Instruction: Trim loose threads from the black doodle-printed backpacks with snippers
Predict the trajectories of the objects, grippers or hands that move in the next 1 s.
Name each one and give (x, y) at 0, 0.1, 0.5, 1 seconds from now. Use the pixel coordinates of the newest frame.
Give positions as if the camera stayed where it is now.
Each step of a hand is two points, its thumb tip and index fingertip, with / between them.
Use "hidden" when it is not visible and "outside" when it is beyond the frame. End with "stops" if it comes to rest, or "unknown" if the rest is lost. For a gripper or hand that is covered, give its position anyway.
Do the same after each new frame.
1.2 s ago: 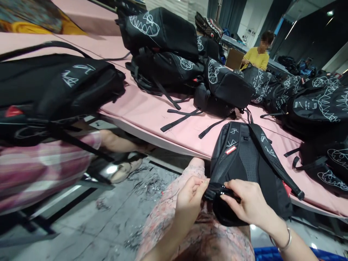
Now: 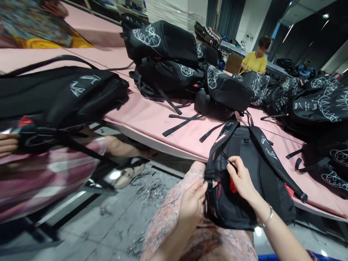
thread snippers: (229, 162) (230, 171) (224, 176) (222, 177)
right hand: (228, 165)/(227, 164) (229, 173)/(228, 170) (225, 179)/(222, 178) (224, 181)/(221, 178)

